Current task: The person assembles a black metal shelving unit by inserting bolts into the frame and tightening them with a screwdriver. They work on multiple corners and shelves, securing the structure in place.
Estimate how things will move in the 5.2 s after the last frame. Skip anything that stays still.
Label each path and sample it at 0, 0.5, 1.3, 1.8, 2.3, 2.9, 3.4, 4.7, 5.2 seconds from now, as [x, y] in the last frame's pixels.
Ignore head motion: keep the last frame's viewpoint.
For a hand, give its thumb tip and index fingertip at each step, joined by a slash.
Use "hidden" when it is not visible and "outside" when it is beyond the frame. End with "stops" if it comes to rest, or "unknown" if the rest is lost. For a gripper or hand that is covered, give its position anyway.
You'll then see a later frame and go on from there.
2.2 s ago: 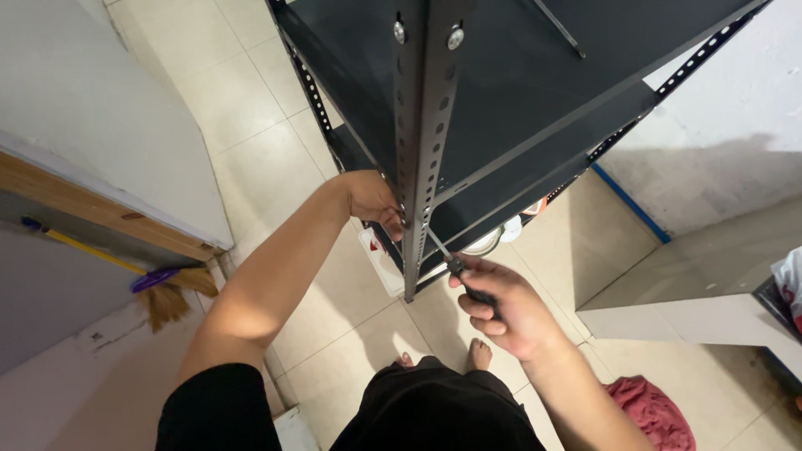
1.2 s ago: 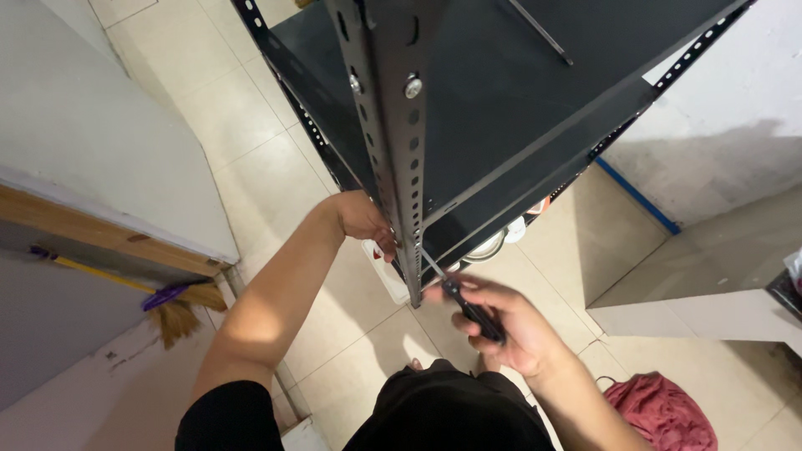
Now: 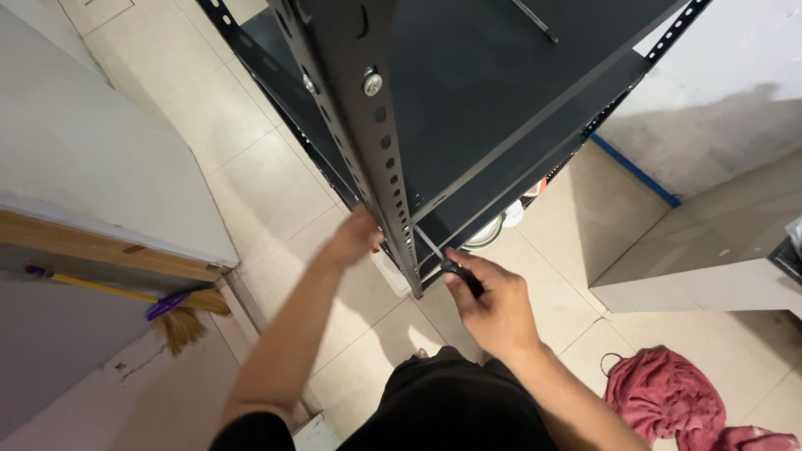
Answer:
black-handled screwdriver: [451, 266] [433, 280] [467, 274] [437, 276] [415, 268] [419, 256] [437, 262] [421, 283] [449, 206]
small silver bolt: hidden hidden hidden [348, 284] hidden hidden hidden [377, 294] [407, 214]
left hand: [389, 218]/[404, 217] [393, 235]/[403, 235] [379, 199]/[388, 202] [336, 278]/[348, 281] [288, 228]/[304, 230] [312, 222]/[328, 222] [357, 191]/[370, 184] [347, 290]/[361, 291] [348, 192]/[361, 179]
right hand: [448, 278]/[451, 253] [430, 289]/[426, 264] [460, 292]/[464, 269] [425, 289]/[421, 282] [425, 260]/[404, 242] [428, 250]/[409, 234] [446, 278]/[437, 251] [387, 298]/[396, 288] [412, 220]/[413, 214]

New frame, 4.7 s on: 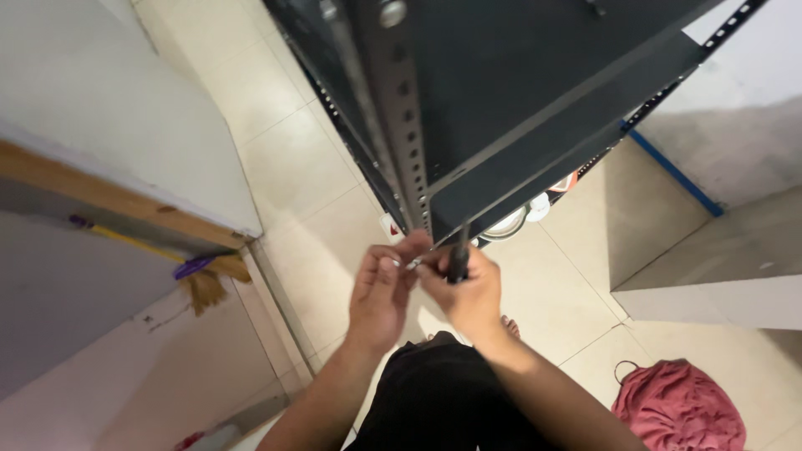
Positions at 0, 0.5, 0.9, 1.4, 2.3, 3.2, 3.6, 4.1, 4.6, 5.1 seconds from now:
black-handled screwdriver: [459, 258] [497, 182] [501, 177] [522, 171] [527, 170] [534, 166] [536, 163] [533, 157] [521, 212] [516, 219]
small silver bolt: [412, 264] [451, 186] [458, 180] hidden hidden hidden hidden hidden [477, 157] [477, 157]
left hand: [383, 257]/[396, 260] [392, 160]/[406, 149] [447, 180]/[456, 169] [452, 168]/[463, 174] [454, 149]/[469, 154] [472, 145]/[483, 154] [474, 147]/[487, 158] [480, 131]/[484, 135] [480, 128]/[479, 139] [467, 149]/[466, 153]
right hand: [422, 270]/[432, 261] [456, 193]/[458, 187] [463, 185]/[466, 181] [471, 183]/[487, 182] [477, 181]/[503, 185] [478, 181]/[508, 183] [480, 178]/[511, 181] [483, 167]/[511, 175] [506, 227]/[529, 193] [511, 231]/[519, 207]

